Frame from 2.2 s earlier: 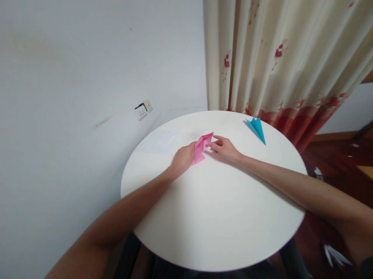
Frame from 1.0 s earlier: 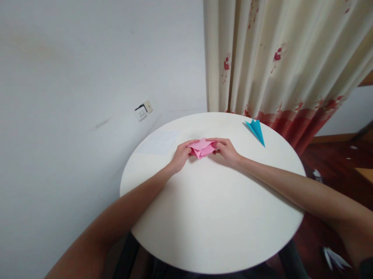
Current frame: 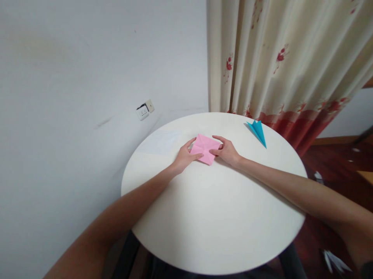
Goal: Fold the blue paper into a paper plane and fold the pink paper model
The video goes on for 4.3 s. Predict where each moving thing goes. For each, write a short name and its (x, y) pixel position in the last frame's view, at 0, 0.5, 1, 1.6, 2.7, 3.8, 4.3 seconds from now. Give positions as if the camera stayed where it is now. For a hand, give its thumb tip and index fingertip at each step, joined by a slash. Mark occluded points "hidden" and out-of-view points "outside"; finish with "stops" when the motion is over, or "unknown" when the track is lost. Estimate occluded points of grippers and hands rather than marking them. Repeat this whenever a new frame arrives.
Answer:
pink origami paper: (205, 149) (203, 156) (203, 162) (204, 156) (208, 148) (204, 148) (204, 150)
left hand: (205, 155)/(196, 138) (205, 153)/(202, 149) (202, 148)/(201, 152) (200, 146)/(200, 150) (203, 154)/(203, 147) (197, 144)/(199, 148) (198, 145)/(197, 142)
right hand: (209, 151)/(212, 137) (208, 157)/(206, 144) (207, 156)/(212, 159) (208, 152)/(213, 156) (214, 145)/(213, 141) (213, 146)/(209, 144) (213, 145)/(213, 141)

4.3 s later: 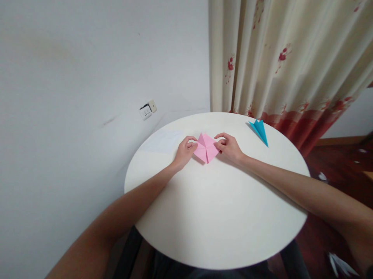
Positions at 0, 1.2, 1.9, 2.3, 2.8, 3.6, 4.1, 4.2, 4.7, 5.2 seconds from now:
pink origami paper: (206, 148) (210, 153) (207, 155) (207, 159) (208, 155) (208, 150) stops
left hand: (199, 144)/(199, 141) (208, 151)/(208, 155) (210, 153)/(208, 155) (201, 142)/(203, 146) (209, 150)/(208, 158) (204, 147)/(207, 154) (205, 149)/(207, 155) (205, 149)/(207, 156) (208, 149)/(209, 154) (207, 149)/(210, 147)
right hand: (214, 143)/(214, 140) (211, 146)/(214, 148) (209, 149)/(213, 156) (208, 153)/(214, 158) (209, 148)/(214, 155) (210, 146)/(215, 154) stops

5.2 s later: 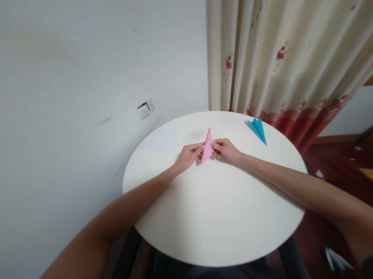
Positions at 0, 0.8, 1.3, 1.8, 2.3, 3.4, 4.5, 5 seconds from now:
left hand: (206, 147)/(209, 145) (207, 150)/(209, 144) (207, 149)/(207, 145) (203, 146)/(206, 146) (208, 151)/(204, 138) (204, 146)/(204, 146) (202, 144)/(203, 143) (206, 150)/(207, 152)
right hand: (209, 143)/(213, 151) (209, 143)/(211, 150) (209, 144)/(210, 149) (209, 142)/(208, 147) (210, 144)/(210, 140) (211, 144)/(209, 145) (211, 142)/(207, 143) (210, 145)/(211, 149)

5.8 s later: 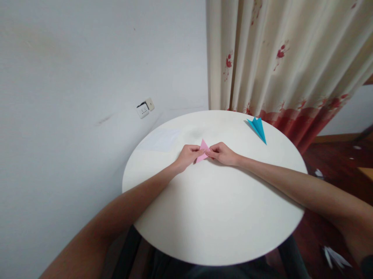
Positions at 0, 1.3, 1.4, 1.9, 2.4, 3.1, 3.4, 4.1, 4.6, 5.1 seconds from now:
pink origami paper: (203, 152) (205, 146) (205, 146) (205, 151) (207, 151) (207, 149) (208, 146) (207, 152) (206, 150) (206, 156)
left hand: (208, 150)/(206, 155) (203, 146)/(204, 153) (204, 145)/(206, 152) (204, 146)/(206, 145) (208, 152)/(203, 147) (207, 148)/(204, 157) (206, 148)/(204, 155) (209, 151)/(207, 157) (207, 148)/(204, 156) (209, 152)/(206, 153)
right hand: (205, 153)/(214, 159) (208, 146)/(212, 153) (208, 146)/(212, 153) (208, 145)/(209, 153) (207, 147)/(207, 147) (208, 145)/(214, 150) (210, 142)/(215, 148) (208, 147)/(214, 152) (207, 150)/(214, 154) (208, 149)/(211, 155)

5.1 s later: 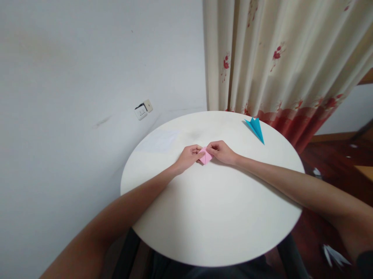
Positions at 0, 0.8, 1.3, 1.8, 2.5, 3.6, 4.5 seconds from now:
pink origami paper: (205, 157) (204, 151) (202, 139) (201, 148) (203, 148) (236, 124) (237, 128)
left hand: (208, 153)/(205, 153) (200, 146)/(200, 149) (190, 138)/(189, 139) (193, 143)/(193, 141) (189, 141)/(189, 139) (188, 138)/(190, 139) (190, 137)/(191, 140)
right hand: (206, 150)/(210, 155) (212, 147)/(212, 151) (217, 135)/(216, 138) (214, 145)/(213, 146) (215, 145)/(213, 148) (241, 127)/(238, 130) (225, 137)/(225, 139)

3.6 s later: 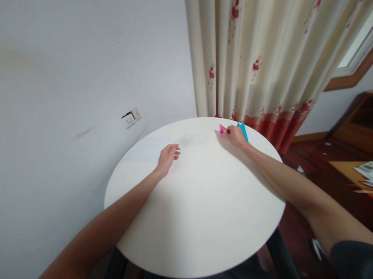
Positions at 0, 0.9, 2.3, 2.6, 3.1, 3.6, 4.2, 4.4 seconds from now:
white paper sheet: (146, 150) (146, 150) (153, 150) (182, 153) (191, 157) (196, 163) stops
left hand: (177, 146)/(179, 147) (179, 145)/(181, 147) (179, 159)/(174, 153) (198, 166)/(198, 162) (191, 163)/(184, 152) (192, 169)/(188, 154) (189, 164)/(183, 153) (187, 161)/(183, 153)
right hand: (228, 132)/(226, 135) (214, 143)/(214, 144) (209, 151)/(207, 154) (209, 146)/(206, 144) (200, 157)/(202, 153) (199, 162)/(198, 151) stops

